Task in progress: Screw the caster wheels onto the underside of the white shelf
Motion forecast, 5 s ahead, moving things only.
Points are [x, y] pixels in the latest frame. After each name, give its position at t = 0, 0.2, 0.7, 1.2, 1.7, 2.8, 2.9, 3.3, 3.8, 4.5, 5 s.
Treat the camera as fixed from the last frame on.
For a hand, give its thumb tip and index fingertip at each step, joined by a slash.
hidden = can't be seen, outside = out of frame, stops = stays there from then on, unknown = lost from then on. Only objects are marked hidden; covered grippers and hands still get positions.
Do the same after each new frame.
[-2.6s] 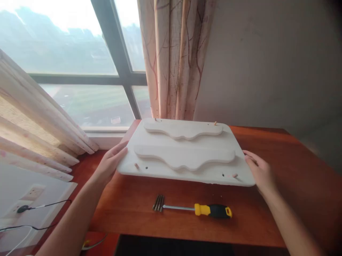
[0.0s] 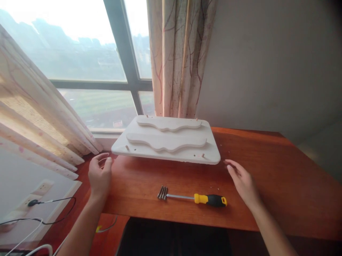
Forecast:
yellow and black screwdriver: [200, 198] [200, 198] [198, 197] [164, 174] [161, 170] stops
bunch of dark screws: [162, 193] [162, 193] [163, 192] [136, 172] [134, 167] [130, 167] stops
left hand: [112, 156]/[109, 153] [142, 184]/[144, 179] [164, 195]/[169, 193] [139, 172]/[141, 171] [136, 168]/[139, 166] [169, 192]/[176, 187] [169, 192]/[176, 187] [175, 190]/[180, 186] [188, 192]/[182, 205] stops
right hand: [229, 166]/[225, 161] [228, 190]/[223, 184] [212, 202]/[203, 195] [174, 178]/[169, 173] [170, 174]/[166, 168] [180, 176]/[175, 168] [180, 176]/[175, 168] [190, 185]/[191, 197] [189, 194]/[192, 208] stops

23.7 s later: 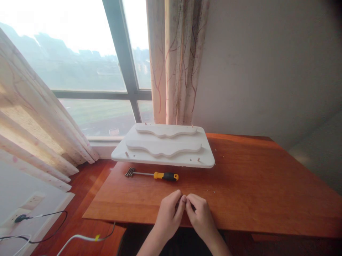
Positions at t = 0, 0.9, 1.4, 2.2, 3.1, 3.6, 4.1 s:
yellow and black screwdriver: [158, 175] [158, 175] [158, 175] [158, 176] [187, 190] [200, 197] [199, 197]
bunch of dark screws: [130, 173] [130, 173] [130, 173] [130, 172] [154, 189] [165, 196] [164, 196]
left hand: [183, 197]/[179, 208] [184, 197]/[179, 208] [184, 197]/[179, 208] [138, 179]/[138, 175] [154, 192]/[158, 190] [164, 201]/[169, 197] [127, 155]/[127, 151]
right hand: [186, 198]/[191, 212] [186, 198]/[191, 212] [186, 198]/[190, 212] [178, 181]/[173, 175] [201, 194]/[192, 188] [212, 197]/[206, 188] [200, 158]/[198, 158]

